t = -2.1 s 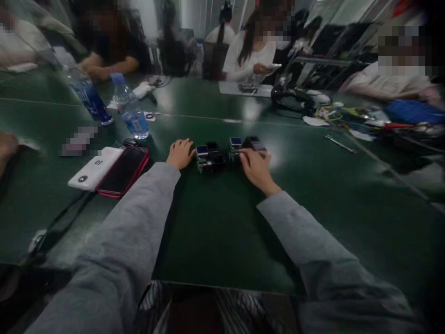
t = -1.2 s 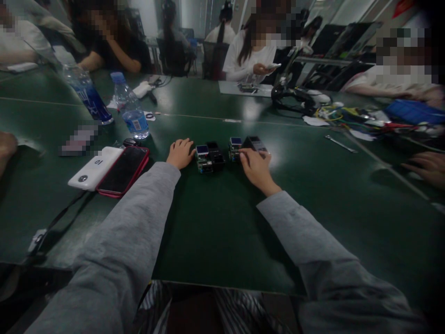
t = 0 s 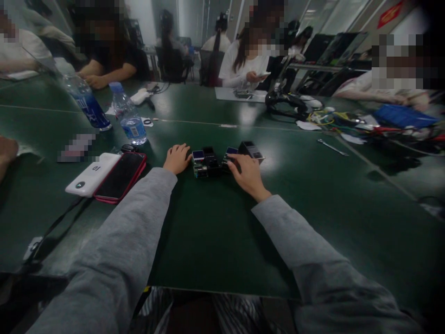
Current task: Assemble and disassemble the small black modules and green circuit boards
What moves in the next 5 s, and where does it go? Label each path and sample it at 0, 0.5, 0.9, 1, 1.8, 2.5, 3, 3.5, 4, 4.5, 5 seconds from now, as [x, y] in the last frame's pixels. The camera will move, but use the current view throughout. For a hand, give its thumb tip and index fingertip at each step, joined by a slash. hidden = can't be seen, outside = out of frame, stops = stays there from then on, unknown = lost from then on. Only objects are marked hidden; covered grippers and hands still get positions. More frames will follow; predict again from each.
black plastic module casing: [250, 150] [248, 151] [244, 155] [245, 156] [253, 158] [321, 187] [434, 234] stops
right hand: [229, 163]/[229, 157] [243, 156]/[242, 150] [247, 160]/[250, 152] [249, 159]/[251, 153] [254, 159]/[262, 152] unknown

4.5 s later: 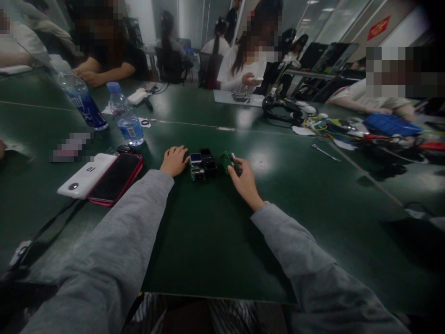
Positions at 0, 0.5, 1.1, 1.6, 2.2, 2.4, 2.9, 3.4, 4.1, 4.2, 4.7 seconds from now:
right hand: [230, 167]/[233, 159] [237, 162]/[233, 161] [239, 163]/[235, 163] [236, 163]/[233, 163] [235, 164]/[231, 165] [235, 165]/[231, 165] [233, 165]/[229, 167] [234, 164]/[229, 167] [234, 164]/[229, 165] [232, 165]/[229, 161] [221, 171]/[227, 158]

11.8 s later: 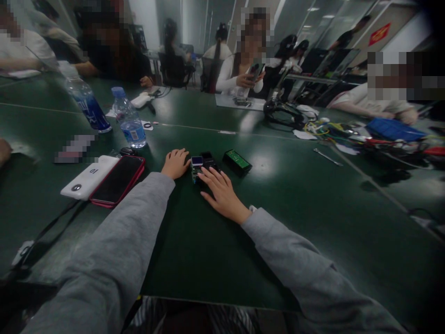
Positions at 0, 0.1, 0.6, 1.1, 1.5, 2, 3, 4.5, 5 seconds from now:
right hand: [204, 192]/[199, 174] [204, 192]/[198, 175] [205, 190]/[203, 180] [205, 190]/[203, 175] [209, 184]/[207, 176] [213, 182]/[210, 173] [215, 183]/[209, 176] stops

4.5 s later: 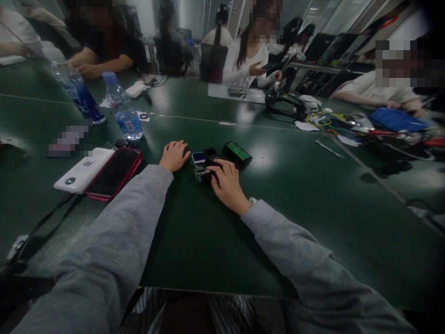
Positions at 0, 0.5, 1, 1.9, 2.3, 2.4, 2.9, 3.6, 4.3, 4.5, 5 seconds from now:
right hand: [214, 177]/[208, 169] [213, 177]/[208, 169] [212, 177]/[208, 169] [212, 177]/[208, 169] [213, 177]/[209, 165] [214, 176]/[210, 162] [215, 176]/[212, 161] [222, 170]/[221, 158] [238, 160]/[233, 151] [239, 159]/[235, 151] [201, 187]/[199, 175]

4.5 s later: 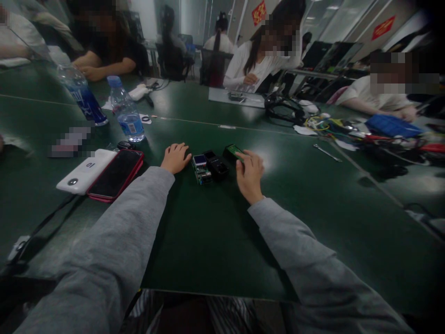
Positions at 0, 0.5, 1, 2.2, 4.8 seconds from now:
green circuit board with small screen: [202, 168] [202, 169] [203, 170] [437, 250] hidden
right hand: [239, 162]/[235, 154] [203, 189]/[200, 177] [208, 190]/[201, 171] [313, 202]/[324, 190] unknown

